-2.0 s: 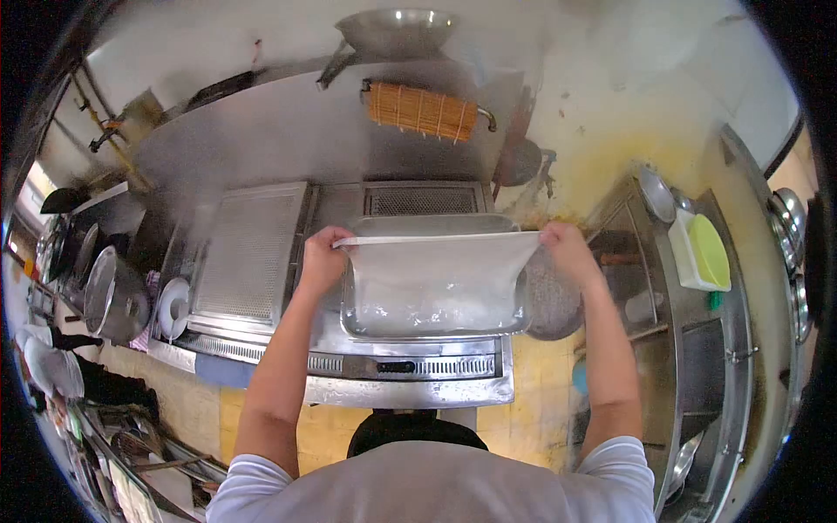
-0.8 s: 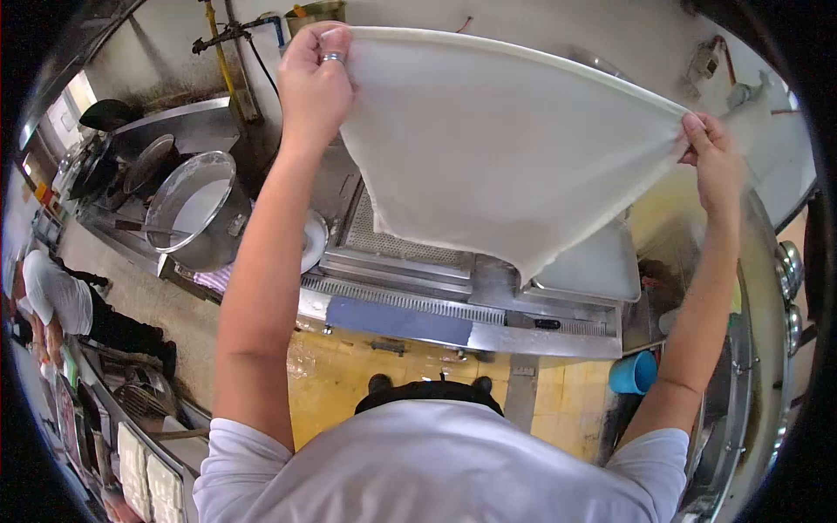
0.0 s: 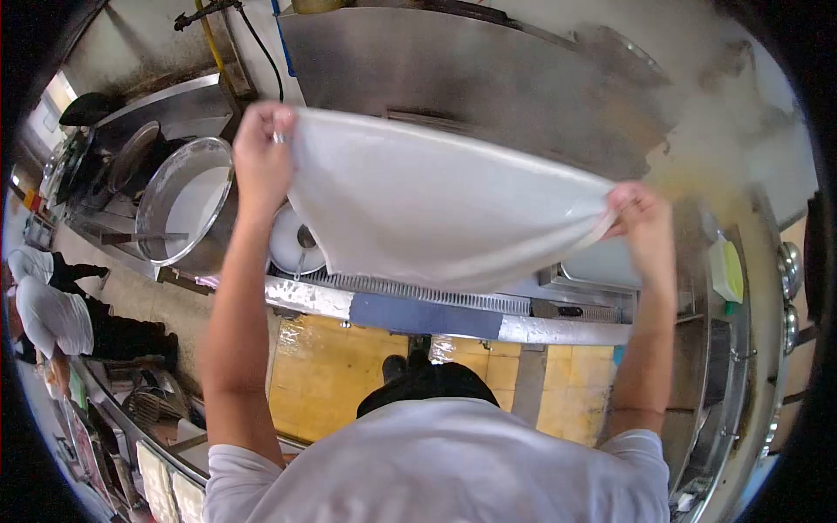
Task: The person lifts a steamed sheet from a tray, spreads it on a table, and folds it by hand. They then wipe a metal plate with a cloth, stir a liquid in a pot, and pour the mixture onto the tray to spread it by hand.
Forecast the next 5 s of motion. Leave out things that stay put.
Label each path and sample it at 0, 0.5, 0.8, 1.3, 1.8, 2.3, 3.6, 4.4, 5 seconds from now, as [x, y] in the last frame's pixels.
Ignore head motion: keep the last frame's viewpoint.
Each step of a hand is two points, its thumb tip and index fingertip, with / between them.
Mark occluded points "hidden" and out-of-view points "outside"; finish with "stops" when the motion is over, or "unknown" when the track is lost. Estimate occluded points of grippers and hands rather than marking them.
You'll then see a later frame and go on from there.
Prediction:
white steaming cloth: [438, 207] [426, 247] [424, 218] [422, 196] [421, 190] [409, 187] [426, 205] stops
left hand: [289, 111]/[287, 114] [349, 205]/[345, 204] [360, 165]/[357, 163] [371, 131]/[371, 130] [376, 125]/[370, 116] [369, 139]/[376, 126] [368, 232]/[378, 215] [398, 278]/[399, 262] [352, 281]/[356, 267]
right hand: [615, 191]/[605, 197] [499, 227]/[503, 228] [500, 194]/[506, 196] [505, 160]/[509, 162] [483, 163]/[492, 157] [387, 135]/[390, 133] [485, 253]/[485, 254] [489, 158]/[495, 138] [458, 223]/[464, 212]

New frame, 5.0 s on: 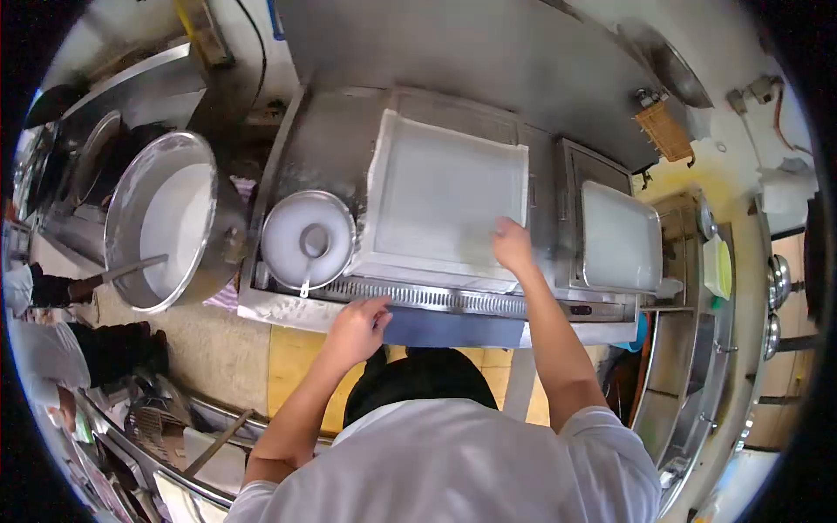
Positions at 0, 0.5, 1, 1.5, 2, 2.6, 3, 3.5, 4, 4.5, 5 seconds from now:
long ladle with wooden handle: [124, 271] [124, 271] [124, 271] [124, 271] [124, 271] [129, 203] [188, 233] [190, 251] [198, 220] [185, 248] [188, 235]
left hand: [385, 318]/[389, 301] [376, 332]/[373, 318] [439, 336]/[436, 319] [338, 351]/[324, 332] [170, 390]/[156, 376] [163, 393]/[152, 382] [133, 323]/[127, 314] [150, 312]/[145, 308] [155, 312]/[149, 307] stops
right hand: [492, 234]/[496, 220] [414, 246]/[415, 253] [505, 279]/[505, 277] [354, 344]/[346, 321] [82, 333]/[61, 299] [68, 210]/[74, 203] [146, 263]/[157, 256] [179, 286]/[176, 271] [165, 232]/[179, 227] [176, 265]/[192, 280] [223, 278]/[226, 270]

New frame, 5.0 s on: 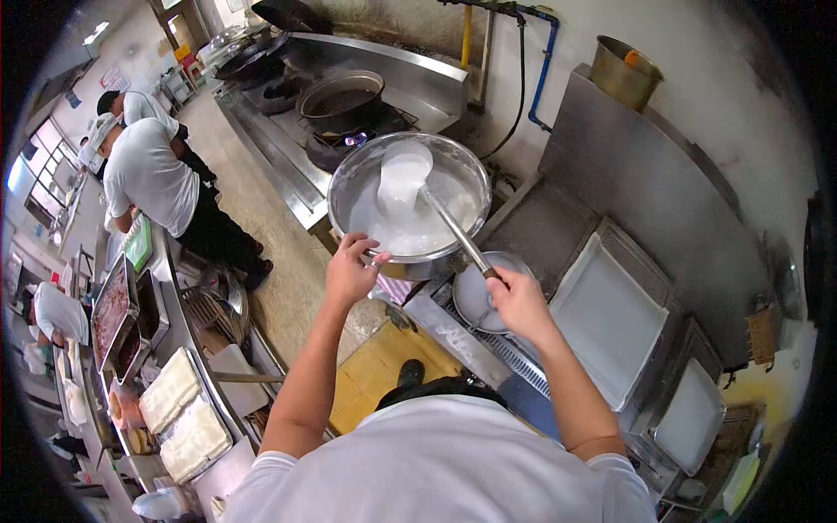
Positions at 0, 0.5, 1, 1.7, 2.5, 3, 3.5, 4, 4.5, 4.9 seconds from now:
long ladle with wooden handle: [454, 229] [483, 244] [460, 186] [383, 152] [321, 203] [326, 214] [357, 248] stops
small metal measuring cup with handle: [500, 297] [500, 297] [501, 297] [532, 213] [421, 175] [400, 209] [457, 194] [608, 300] [637, 328] [627, 335]
left hand: [387, 254]/[375, 246] [516, 279]/[525, 270] [475, 194]/[483, 190] [378, 135]/[370, 130] [319, 194]/[313, 187] [329, 202]/[324, 194] [388, 277]/[376, 260] [536, 347]/[539, 327] [542, 363]/[546, 344] [532, 347]/[538, 327]
right hand: [491, 281]/[488, 276] [536, 321]/[532, 289] [483, 310]/[482, 313] [513, 237]/[507, 234] [432, 187]/[433, 186] [418, 216]/[422, 218] [477, 217]/[474, 221] [617, 325]/[612, 328] [629, 343]/[630, 348] [621, 353]/[620, 358]

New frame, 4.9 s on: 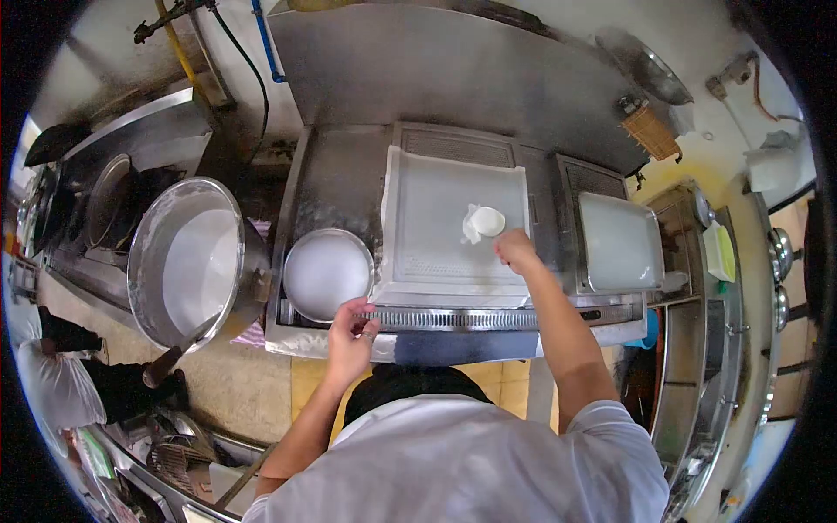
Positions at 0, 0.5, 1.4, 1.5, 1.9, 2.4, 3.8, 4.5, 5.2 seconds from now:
small metal measuring cup with handle: [488, 222] [500, 239] [520, 186] [523, 189] [533, 209] [540, 214] [314, 287] stops
left hand: [374, 323]/[366, 301] [353, 318]/[345, 297] [451, 280]/[432, 251] [457, 263]/[432, 236] [456, 209]/[431, 184] [505, 250]/[484, 215] [340, 378]/[326, 368] [365, 475]/[356, 469] outside
right hand: [494, 243]/[497, 249] [510, 262]/[510, 265] [523, 222]/[521, 202] [524, 233]/[522, 214] [533, 253]/[531, 233] [541, 257]/[539, 240] [355, 350]/[347, 345] [379, 463]/[372, 461] outside

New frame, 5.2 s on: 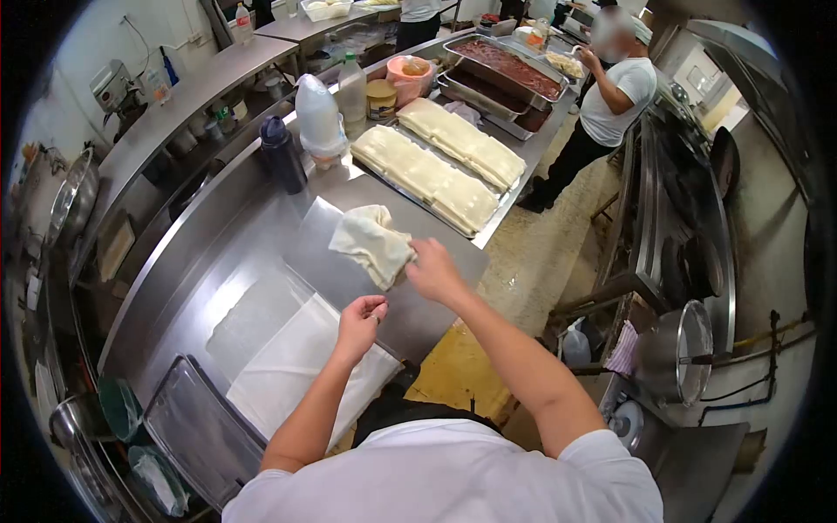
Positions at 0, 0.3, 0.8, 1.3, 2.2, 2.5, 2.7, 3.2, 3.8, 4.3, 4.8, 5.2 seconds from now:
steel steamer lid: [379, 281] [377, 263] [430, 274] [586, 463] outside [626, 520] [624, 515] [618, 512] [615, 513] [615, 514] [612, 521] [612, 521]
crumpled cream rag: [371, 243] [357, 235] [427, 259] [596, 460] outside outside outside outside stops
left hand: [384, 306]/[384, 300] [365, 302]/[366, 296] [422, 328]/[426, 321] [549, 476]/[556, 471] [623, 499]/[623, 497] [641, 468]/[640, 466] [644, 461]/[642, 459] [647, 460]/[645, 459] [641, 466]/[640, 465] [635, 486]/[634, 485] [605, 504]/[606, 501] [539, 512]/[538, 503]
right hand: [411, 263]/[413, 246] [370, 240]/[382, 231] [441, 279]/[454, 268] [578, 466]/[591, 463] outside outside outside outside outside outside [603, 521]/[609, 521] [545, 520]/[552, 513]

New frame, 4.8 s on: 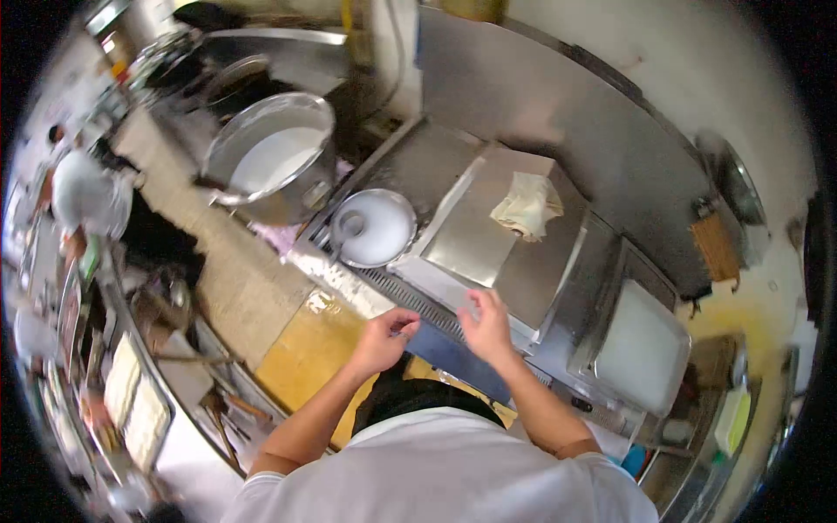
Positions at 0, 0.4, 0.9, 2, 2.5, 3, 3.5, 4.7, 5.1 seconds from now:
white steaming cloth: outside outside outside outside [326, 500] [401, 462] [511, 481] [628, 334] [626, 337]
left hand: [416, 327]/[416, 317] [383, 437]/[378, 429] outside outside outside outside outside/[587, 522] [619, 375]/[617, 371] [617, 373]/[610, 368]
right hand: [462, 311]/[470, 295] [400, 431]/[396, 417] outside/[336, 520] [263, 522]/outside [315, 470]/[321, 468] [443, 468]/[438, 469] [540, 507]/[536, 490] [639, 387]/[650, 368] [647, 385]/[650, 375]

